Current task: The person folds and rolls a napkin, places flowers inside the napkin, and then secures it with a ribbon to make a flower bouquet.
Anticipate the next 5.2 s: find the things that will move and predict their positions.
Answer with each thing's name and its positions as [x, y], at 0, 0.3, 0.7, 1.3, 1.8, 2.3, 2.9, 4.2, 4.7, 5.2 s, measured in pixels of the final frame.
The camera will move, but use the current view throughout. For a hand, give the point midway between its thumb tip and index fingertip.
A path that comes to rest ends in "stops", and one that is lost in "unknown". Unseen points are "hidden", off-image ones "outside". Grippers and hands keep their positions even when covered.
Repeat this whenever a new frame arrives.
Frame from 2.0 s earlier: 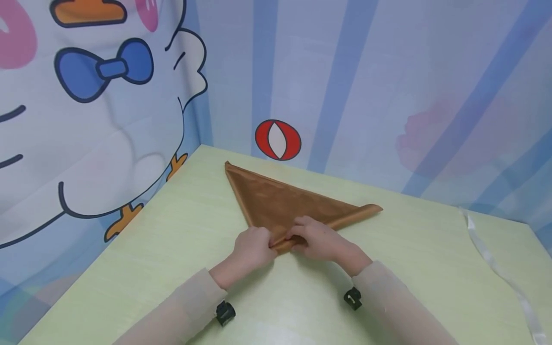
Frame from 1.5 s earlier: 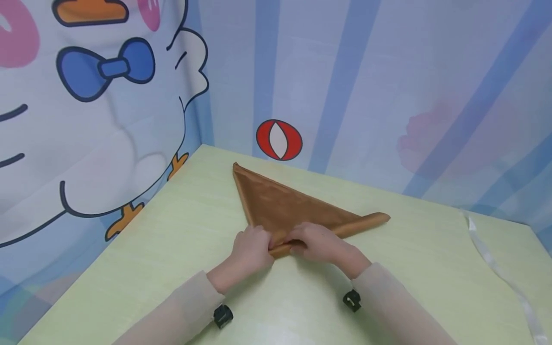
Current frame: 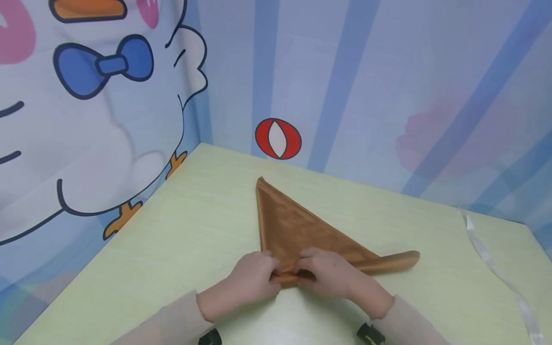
brown satin napkin: [307, 241] [306, 239] [304, 237] [302, 232] [301, 230] [298, 226] [298, 223] [308, 254] [300, 250] [299, 248]
left hand: [275, 272] [271, 271] [275, 263] [269, 259] [269, 258] [269, 250] [267, 249] [272, 277] [273, 273] [272, 266]
right hand: [295, 270] [293, 266] [292, 262] [290, 256] [289, 251] [289, 246] [287, 240] [294, 271] [293, 266] [293, 264]

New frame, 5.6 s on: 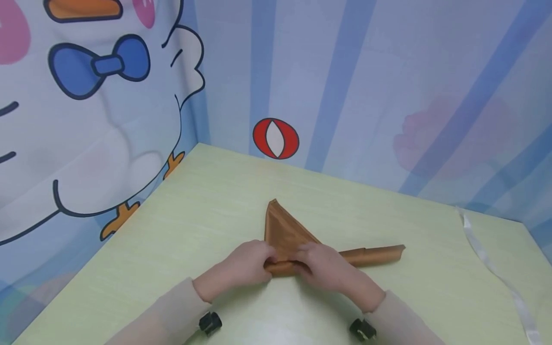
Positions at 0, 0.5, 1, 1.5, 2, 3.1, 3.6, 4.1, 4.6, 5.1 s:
brown satin napkin: [296, 245] [293, 243] [291, 243] [294, 258] [292, 257] [291, 251] [291, 251] [290, 248] [288, 245] [288, 242]
left hand: [271, 264] [271, 256] [269, 261] [271, 271] [270, 263] [270, 255] [268, 253] [269, 249] [272, 244] [273, 241]
right hand: [290, 257] [290, 257] [289, 253] [290, 266] [291, 263] [290, 254] [291, 252] [289, 245] [287, 242] [288, 238]

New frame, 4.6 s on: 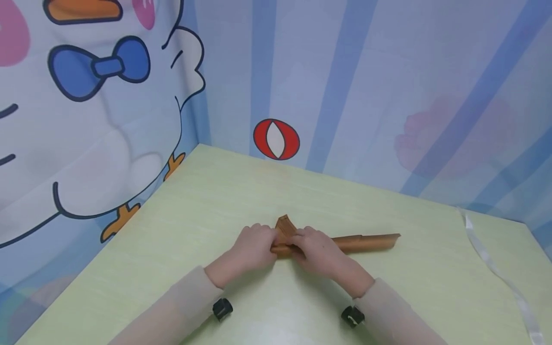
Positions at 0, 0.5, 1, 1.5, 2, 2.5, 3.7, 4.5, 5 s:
brown satin napkin: [289, 246] [289, 244] [287, 240] [288, 237] [289, 232] [330, 223] [329, 213] [317, 238] [316, 250]
left hand: [273, 245] [274, 242] [275, 238] [274, 233] [275, 228] [276, 223] [284, 222] [291, 252] [297, 266]
right hand: [288, 243] [289, 239] [289, 234] [288, 230] [289, 225] [288, 222] [289, 217] [300, 243] [323, 247]

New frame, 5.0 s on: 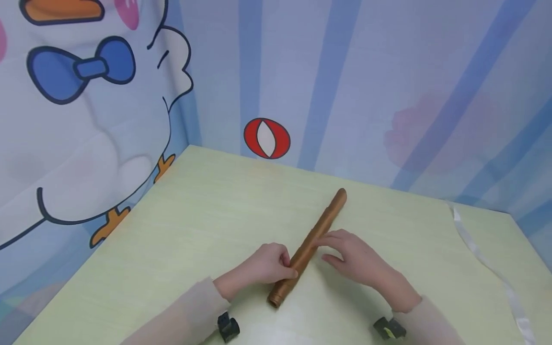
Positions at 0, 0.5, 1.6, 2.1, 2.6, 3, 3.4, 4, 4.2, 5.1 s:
brown satin napkin: [309, 247] [311, 252] [314, 263] stops
white ribbon: [490, 268] [490, 268] [490, 268] [473, 270] [460, 271] [428, 259] [392, 259] [346, 292] [342, 296] [317, 254]
left hand: [290, 264] [297, 273] [301, 289] [302, 290] [303, 290] [303, 289] [302, 274] [338, 271] [337, 279] [283, 248]
right hand: [316, 244] [375, 241] unknown

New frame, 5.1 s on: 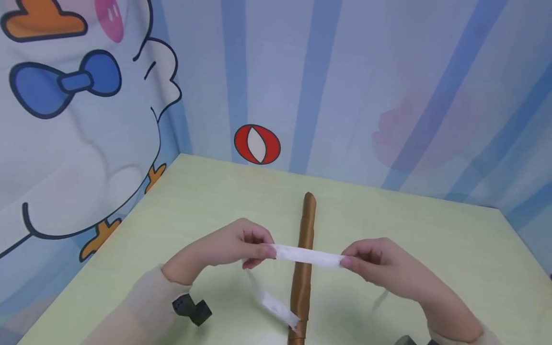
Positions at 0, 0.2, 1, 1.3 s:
white ribbon: [307, 256] [304, 242] [310, 190] hidden
left hand: [273, 251] [269, 236] [282, 188] unknown
right hand: [336, 257] [336, 244] [333, 192] unknown

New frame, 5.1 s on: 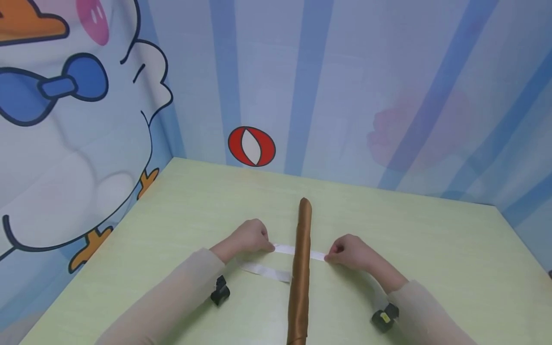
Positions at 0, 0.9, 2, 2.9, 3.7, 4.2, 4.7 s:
white ribbon: [292, 251] [293, 249] [313, 248] [307, 233] [308, 224] stops
left hand: [267, 242] [268, 229] [288, 209] [308, 211] [299, 215] [308, 222] [308, 222]
right hand: [325, 253] [337, 233] [333, 218] [305, 216] [307, 218] [307, 219] [311, 218]

